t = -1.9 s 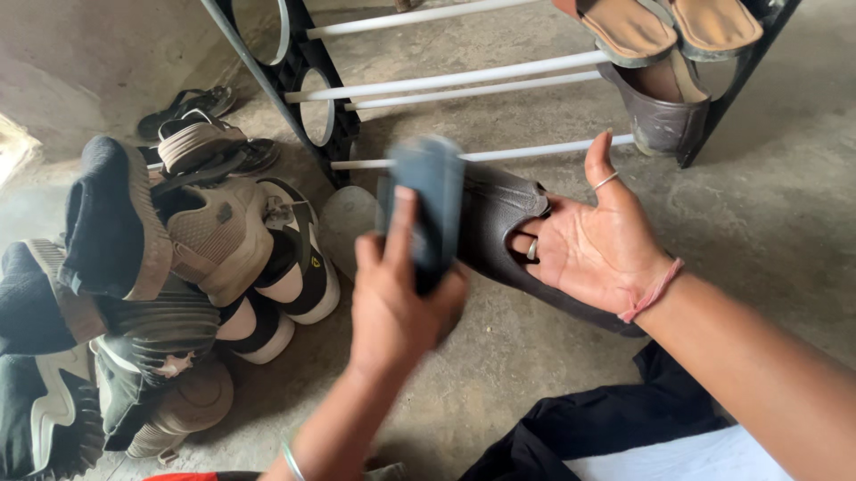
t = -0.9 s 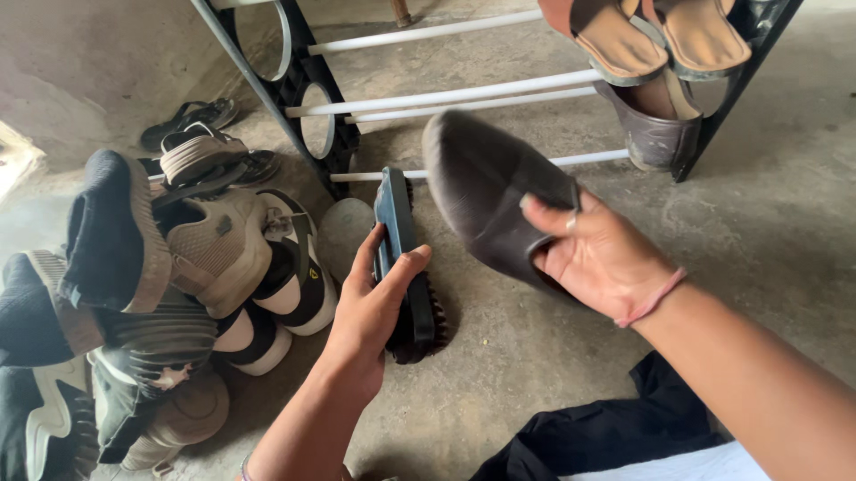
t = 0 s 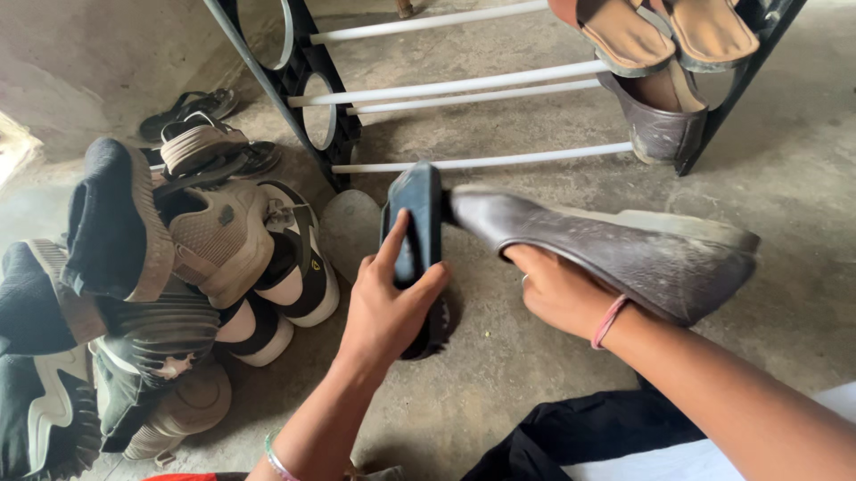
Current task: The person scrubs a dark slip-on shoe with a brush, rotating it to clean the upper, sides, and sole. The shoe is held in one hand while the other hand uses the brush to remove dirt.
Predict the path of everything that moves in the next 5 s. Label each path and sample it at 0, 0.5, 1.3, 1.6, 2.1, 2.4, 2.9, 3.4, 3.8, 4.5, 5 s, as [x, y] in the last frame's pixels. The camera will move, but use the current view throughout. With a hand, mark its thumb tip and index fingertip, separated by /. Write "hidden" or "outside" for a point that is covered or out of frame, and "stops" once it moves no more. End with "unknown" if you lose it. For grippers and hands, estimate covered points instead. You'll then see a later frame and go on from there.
dark brown slip-on shoe: [609, 251] [588, 254] [585, 246] [594, 223] [601, 189] [594, 200] [578, 209] [551, 228] [543, 232] [538, 238] [549, 236]
blue-black shoe brush: [416, 261] [403, 262] [479, 243] [436, 250] [436, 226] [419, 204] [407, 215] [426, 217] [420, 214] [469, 250] [493, 264]
left hand: [454, 268]/[408, 201] [440, 276]/[397, 203] [484, 307]/[464, 207] [471, 283]/[426, 204] [471, 265]/[427, 172] [457, 248]/[411, 151] [447, 255]/[397, 170] [463, 263]/[418, 167] [462, 253]/[406, 156] [488, 300]/[471, 196] [506, 329]/[491, 218]
right hand: [540, 279]/[512, 254] [529, 286]/[506, 266] [541, 279]/[511, 256] [542, 269]/[519, 256] [546, 237]/[532, 231] [540, 236]/[534, 233] [535, 240]/[530, 231] [646, 101]/[491, 171] [633, 110]/[479, 178] [621, 111]/[470, 174] [642, 114]/[488, 161]

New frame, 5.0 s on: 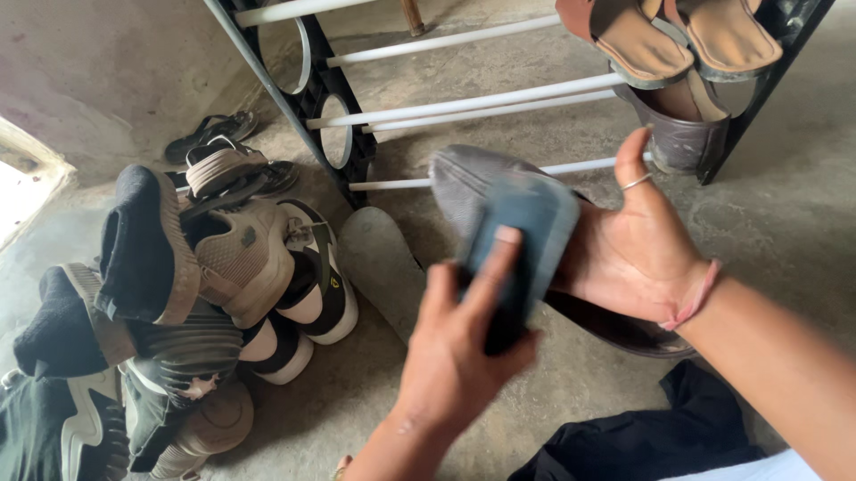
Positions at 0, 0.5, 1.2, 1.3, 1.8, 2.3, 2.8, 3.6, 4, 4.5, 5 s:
dark brown slip-on shoe: [564, 254] [572, 259] [570, 248] [576, 247] [601, 244] [562, 250] [577, 236] [557, 242] [553, 235] [556, 229] [569, 232]
blue-black shoe brush: [508, 283] [511, 285] [418, 246] [437, 266] [468, 277] [469, 262] [514, 300] [444, 254] [444, 239] [459, 270] [483, 286]
left hand: [523, 349]/[506, 238] [528, 344]/[511, 230] [457, 286]/[404, 190] [478, 300]/[427, 191] [507, 327]/[462, 214] [507, 320]/[456, 223] [544, 346]/[510, 232] [493, 294]/[418, 198] [499, 274]/[408, 186] [515, 303]/[428, 201] [532, 335]/[465, 229]
right hand: [656, 128]/[500, 180] [654, 140]/[505, 194] [585, 179]/[490, 225] [564, 200]/[501, 222] [535, 233]/[559, 272] [659, 125]/[486, 180] [703, 119]/[526, 157] [677, 114]/[509, 174] [687, 121]/[522, 173] [696, 114]/[527, 170] [695, 118]/[524, 169]

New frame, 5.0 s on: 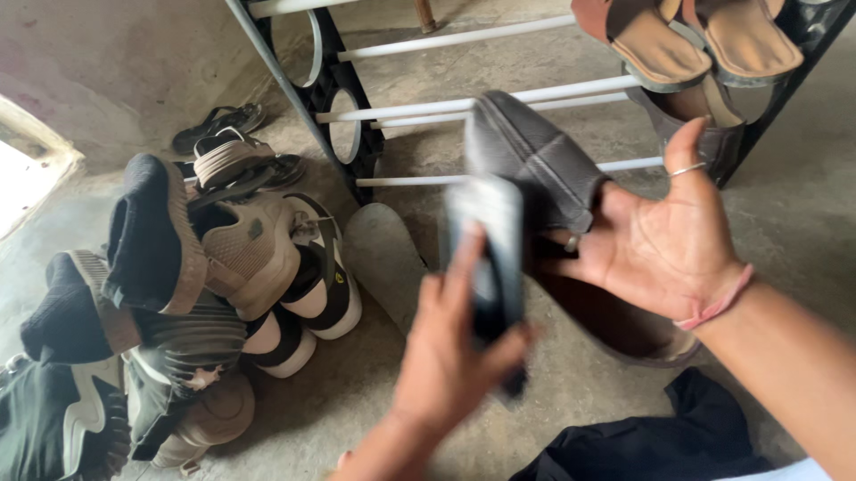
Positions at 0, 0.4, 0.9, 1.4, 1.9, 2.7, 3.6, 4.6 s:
dark brown slip-on shoe: [575, 234] [569, 238] [562, 249] [573, 251] [570, 251] [538, 265] [542, 270] [610, 201]
blue-black shoe brush: [487, 285] [458, 265] [488, 285] [523, 302] [527, 310] [429, 249] [422, 240] [446, 274]
left hand: [535, 335]/[470, 227] [503, 309]/[445, 199] [526, 336]/[487, 227] [554, 362]/[517, 246] [559, 366]/[518, 242] [475, 297]/[408, 204] [471, 285]/[407, 188] [477, 274]/[392, 211]
right hand: [706, 122]/[532, 169] [691, 122]/[519, 174] [655, 136]/[503, 190] [660, 137]/[512, 198] [656, 144]/[515, 199] [623, 154]/[485, 213] [627, 158]/[487, 218] [584, 204]/[571, 160]

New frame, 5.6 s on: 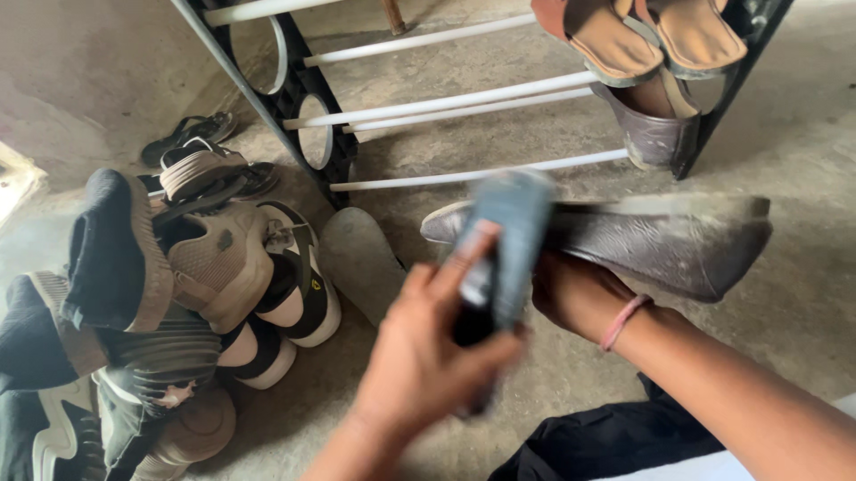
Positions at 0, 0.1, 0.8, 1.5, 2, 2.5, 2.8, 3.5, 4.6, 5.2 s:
dark brown slip-on shoe: [609, 238] [599, 237] [606, 231] [592, 230] [544, 250] [536, 260] [547, 261] [533, 268] [539, 267] [534, 252]
blue-black shoe brush: [495, 287] [412, 284] [477, 292] [434, 274] [458, 260] [447, 258] [443, 248] [468, 279] [501, 303] [486, 273]
left hand: [516, 342]/[481, 223] [450, 297]/[402, 219] [494, 334]/[465, 233] [466, 304]/[424, 223] [488, 313]/[456, 212] [479, 310]/[435, 210] [486, 291]/[435, 193] [500, 327]/[459, 218] [518, 362]/[495, 245] [502, 336]/[478, 229]
right hand: [535, 282]/[510, 254] [543, 278]/[518, 256] [553, 292]/[505, 269] [549, 275]/[521, 256] [574, 162]/[501, 196] [612, 142]/[478, 200] [635, 141]/[508, 195] [585, 151]/[472, 211] [599, 155]/[485, 215] [616, 145]/[485, 199]

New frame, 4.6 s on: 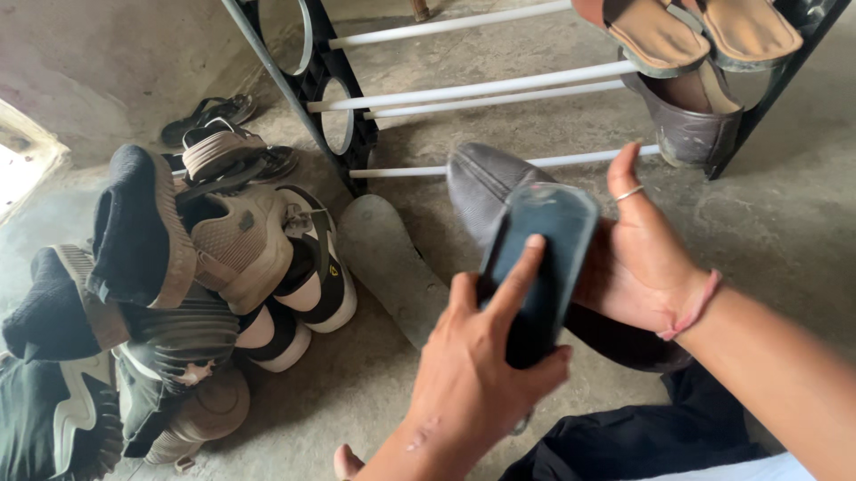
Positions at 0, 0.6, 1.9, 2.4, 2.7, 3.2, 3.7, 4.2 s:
dark brown slip-on shoe: [568, 261] [564, 245] [585, 234] [578, 244] [563, 250] [542, 244] [549, 247] [540, 252]
blue-black shoe brush: [528, 297] [513, 265] [513, 289] [506, 295] [469, 258] [429, 234] [438, 228] [429, 231]
left hand: [544, 360]/[525, 235] [526, 332]/[508, 218] [561, 335]/[488, 224] [550, 334]/[476, 230] [521, 291]/[442, 206] [482, 257]/[401, 182] [495, 259]/[408, 171] [483, 276]/[416, 167]
right hand: [643, 142]/[510, 204] [665, 131]/[512, 186] [714, 117]/[561, 165] [673, 131]/[545, 181] [647, 140]/[531, 194] [626, 134]/[504, 195] [625, 132]/[508, 194] [608, 135]/[484, 198]

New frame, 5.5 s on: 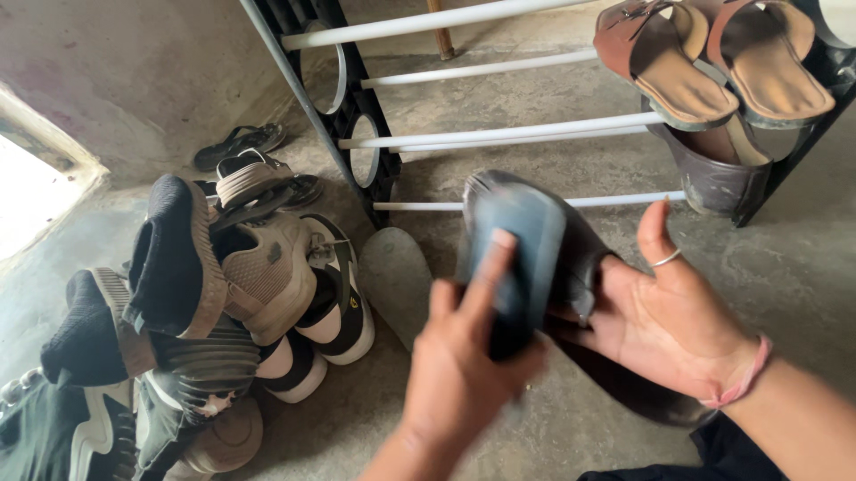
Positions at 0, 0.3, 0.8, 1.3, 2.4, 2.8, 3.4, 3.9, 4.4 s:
dark brown slip-on shoe: [586, 301] [586, 306] [588, 306] [586, 310] [590, 306] [585, 310] [596, 306] [589, 305] [606, 280]
blue-black shoe brush: [508, 294] [523, 330] [520, 326] [508, 318] [562, 346] [496, 307] [549, 341] [522, 328] [521, 328]
left hand: [540, 353]/[500, 236] [557, 377]/[520, 250] [559, 378]/[516, 252] [554, 371]/[502, 246] [590, 416]/[552, 271] [536, 360]/[488, 241] [581, 404]/[542, 264] [563, 377]/[514, 249] [570, 379]/[499, 255]
right hand: [666, 208]/[531, 247] [651, 212]/[525, 253] [648, 208]/[524, 256] [649, 200]/[518, 267] [656, 206]/[543, 262] [655, 202]/[524, 255] [666, 192]/[526, 244] [663, 195]/[525, 251] [743, 177]/[563, 201]

